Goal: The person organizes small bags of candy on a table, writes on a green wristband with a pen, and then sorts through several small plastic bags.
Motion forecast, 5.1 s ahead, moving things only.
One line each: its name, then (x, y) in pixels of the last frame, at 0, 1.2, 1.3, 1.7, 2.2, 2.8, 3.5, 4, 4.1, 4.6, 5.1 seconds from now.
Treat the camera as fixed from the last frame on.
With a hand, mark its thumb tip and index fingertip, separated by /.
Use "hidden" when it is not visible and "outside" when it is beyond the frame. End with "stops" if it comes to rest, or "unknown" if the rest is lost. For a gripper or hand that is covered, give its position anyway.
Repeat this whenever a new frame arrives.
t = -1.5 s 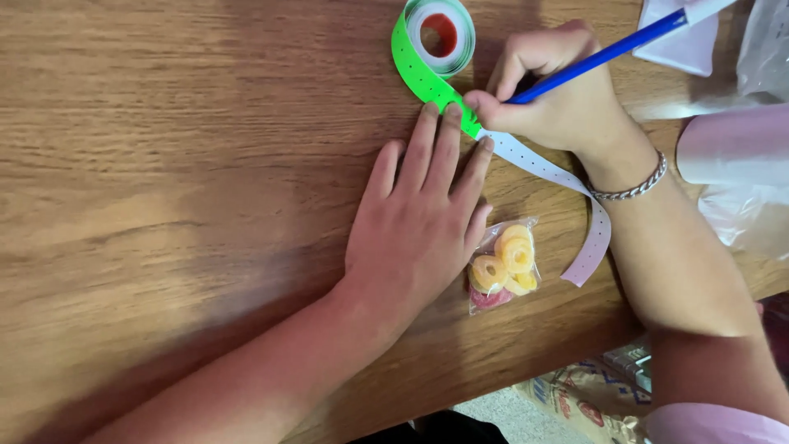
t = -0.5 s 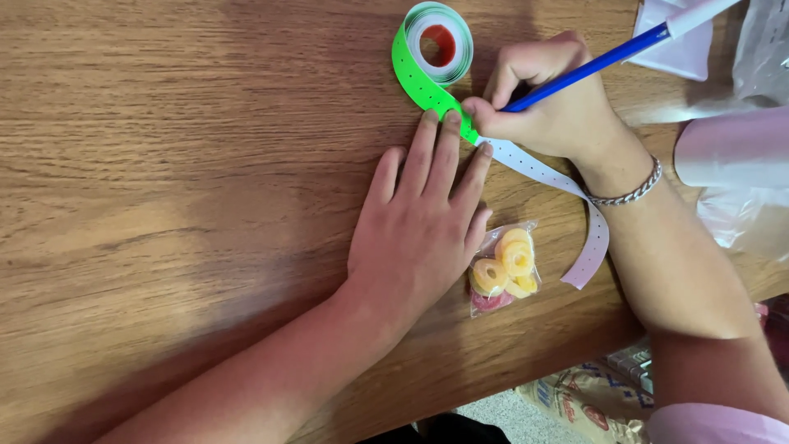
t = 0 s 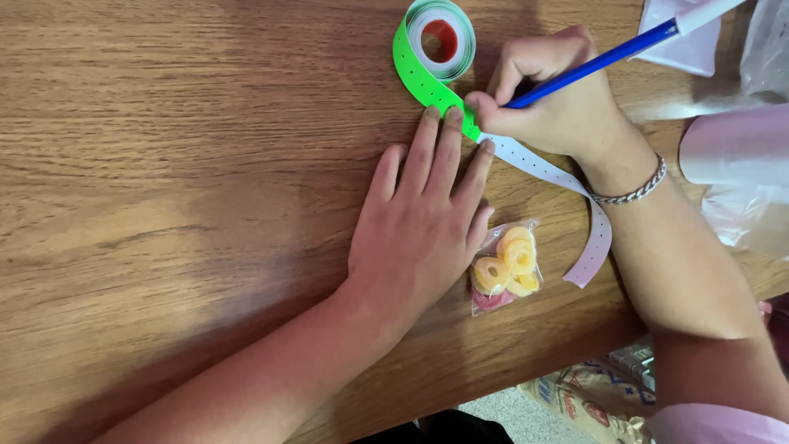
blue pen with white cap: (610, 57) (607, 57) (608, 56) (608, 55) (611, 54) (608, 76) (603, 77) (605, 73) stops
right hand: (464, 92)/(512, 109) (470, 87)/(518, 106) (474, 83)/(522, 104) (475, 84)/(522, 105) (477, 82)/(527, 103) (459, 119)/(513, 121) (461, 110)/(511, 124) (467, 103)/(515, 120) (467, 104)/(514, 121) (463, 100)/(514, 117) (477, 95)/(523, 110)

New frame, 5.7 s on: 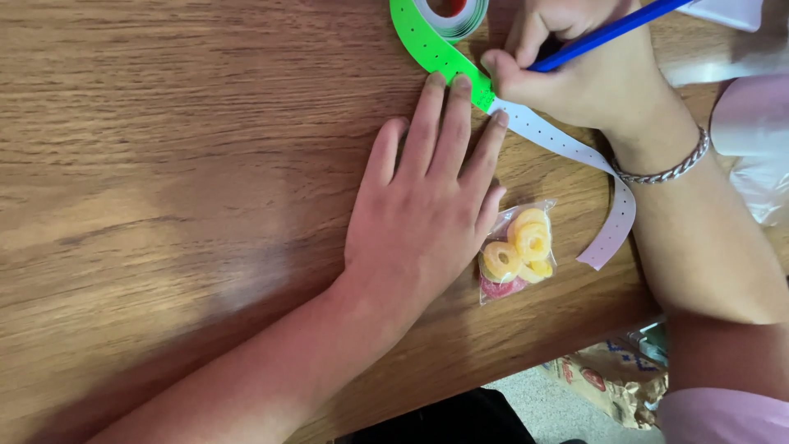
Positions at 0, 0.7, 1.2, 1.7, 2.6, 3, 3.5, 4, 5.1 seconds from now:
blue pen with white cap: (632, 22) outside (561, 66) stops
roll of green label tape: (445, 5) (431, 3) (422, 23) (439, 5) outside outside stops
small bag of yellow ring candies: (518, 250) (518, 250) (518, 250) (518, 250) (518, 250) (518, 250) (518, 250) (513, 255) (489, 263)
left hand: (502, 182)/(500, 110) (494, 180)/(489, 60) (484, 203)/(443, 66) (474, 161)/(486, 130) (490, 174)/(504, 161) (520, 233)/(558, 223) (520, 243)/(525, 212) (484, 220)/(483, 204) (456, 232)/(472, 175)
right hand: (483, 51)/(532, 74) (584, 52)/(602, 16) (476, 142)/(478, 96) (500, 141)/(486, 125) (502, 181)/(499, 164) (570, 183)/(575, 149) (589, 216)/(581, 194) (530, 249)/(529, 224) (504, 252)/(493, 233)

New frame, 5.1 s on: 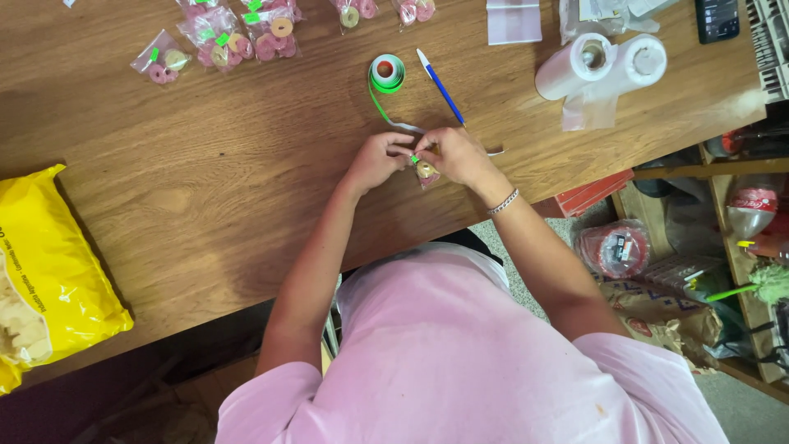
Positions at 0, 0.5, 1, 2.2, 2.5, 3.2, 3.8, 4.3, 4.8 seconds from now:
small bag of yellow ring candies: (427, 170) (425, 167) (423, 164) outside outside outside outside (192, 0) (197, 7)
bunch of labeled pink candy bags: (302, 20) (302, 20) (302, 20) (309, 4) (311, 3) (237, 31) (156, 56) (127, 58) (128, 53)
small bag of pink and pale ring candies: (160, 59) (160, 59) (160, 59) (160, 59) (160, 59) (113, 91) (24, 120) (30, 112) (35, 104)
left hand: (410, 160)/(415, 137) (414, 162)/(415, 135) (412, 157)/(417, 138) (251, 17)/outside (275, 29)/outside (225, 67)/(197, 30) (139, 100)/(110, 63) (92, 111)/(12, 50) (43, 120)/(42, 97)
right hand: (418, 155)/(415, 151) (419, 157)/(423, 127) (427, 155)/(426, 148) outside outside (249, 14)/outside (148, 45)/outside (122, 48)/outside (155, 67)/(152, 15)

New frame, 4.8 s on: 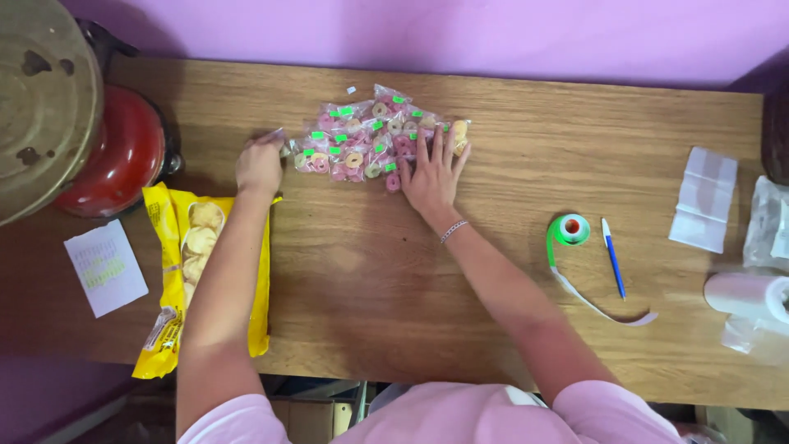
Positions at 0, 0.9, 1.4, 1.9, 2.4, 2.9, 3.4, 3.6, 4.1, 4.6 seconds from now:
small bag of yellow ring candies: (457, 136) (454, 138) (454, 138) (441, 128) (432, 141) stops
bunch of labeled pink candy bags: (374, 138) (352, 140) (344, 143) stops
small bag of pink and pale ring candies: (281, 144) (266, 134) stops
small flat clear plastic bag: (704, 200) (704, 200) (704, 200) (704, 200) (704, 200) (704, 200) (707, 200) (683, 205) (667, 258) outside
left hand: (279, 156)/(287, 139) (359, 171)/(320, 142) (333, 164)/(296, 139) (391, 187)/(383, 158) (391, 196)/(376, 170) (405, 192)/(407, 177) (616, 249)/(624, 235) (674, 271)/(675, 254) (676, 250)/(654, 220) outside
right hand: (399, 162)/(418, 128) (359, 138)/(369, 106) (339, 135)/(344, 108) (399, 135)/(402, 112) (549, 213)/(554, 189) (676, 244)/(692, 227) (696, 230)/(743, 200) (689, 235)/(739, 199) (698, 268)/(700, 254) outside

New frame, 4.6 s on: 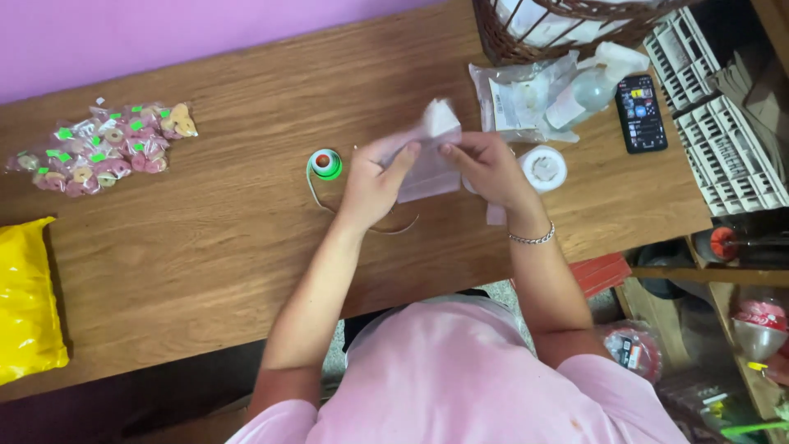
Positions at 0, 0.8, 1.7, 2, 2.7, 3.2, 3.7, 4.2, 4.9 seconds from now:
small flat clear plastic bag: (423, 155) (438, 137) (396, 139) stops
roll of clear plastic bags: (476, 180) (476, 180) (473, 170) (466, 183) (487, 204) (497, 183) (512, 94) (415, 54) (486, 79)
long clear plastic bag: hidden hidden hidden hidden (351, 168) (350, 172) (425, 159) (422, 146) (348, 141)
left hand: (423, 145)/(427, 130) (430, 119)/(430, 109) (453, 138)/(484, 150) (431, 155)/(440, 160) (250, 132)/(268, 142) (244, 160)/(248, 167) (373, 208)/(372, 206) (417, 209)/(421, 214) (250, 174)/(245, 185)
right hand: (444, 150)/(437, 152) (478, 113)/(483, 112) (497, 155)/(517, 117) (460, 174)/(476, 159) (510, 183)/(479, 141) (505, 169)/(481, 119) (493, 84)/(494, 38) (409, 75)/(387, 24) (482, 52)/(463, 20)

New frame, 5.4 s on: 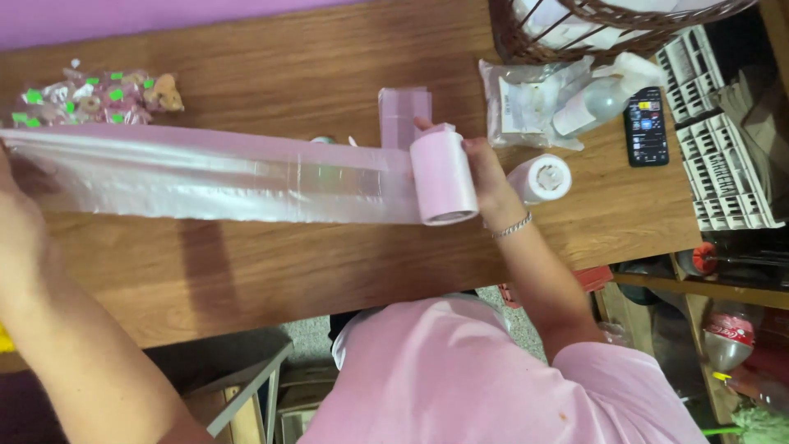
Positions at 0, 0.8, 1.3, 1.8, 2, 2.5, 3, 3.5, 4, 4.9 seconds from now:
roll of clear plastic bags: (444, 176) (447, 225) (498, 223) (517, 223) (538, 182) (534, 209) (509, 217) (519, 307) (552, 197) hidden
long clear plastic bag: (185, 175) (317, 256) (395, 216) (400, 227) (406, 215) (367, 212) (344, 223) (346, 286) (264, 200) (347, 203)
left hand: outside (288, 234)/(278, 177) (439, 226)/(433, 203) (460, 235)/(472, 182) (433, 185)/(423, 177) (377, 171)/(367, 179) (337, 176)/(331, 187) (339, 240)/(340, 250) (266, 183)/(263, 197) (412, 126)/(395, 132)
right hand: (461, 149)/(416, 124) (467, 191)/(411, 166) (528, 178)/(459, 158) (553, 170)/(485, 156) (553, 151)/(532, 123) (512, 201)/(542, 137) (512, 181)/(519, 169) (564, 302)/(559, 274) (553, 199)/(573, 194) (404, 151)/(406, 136)

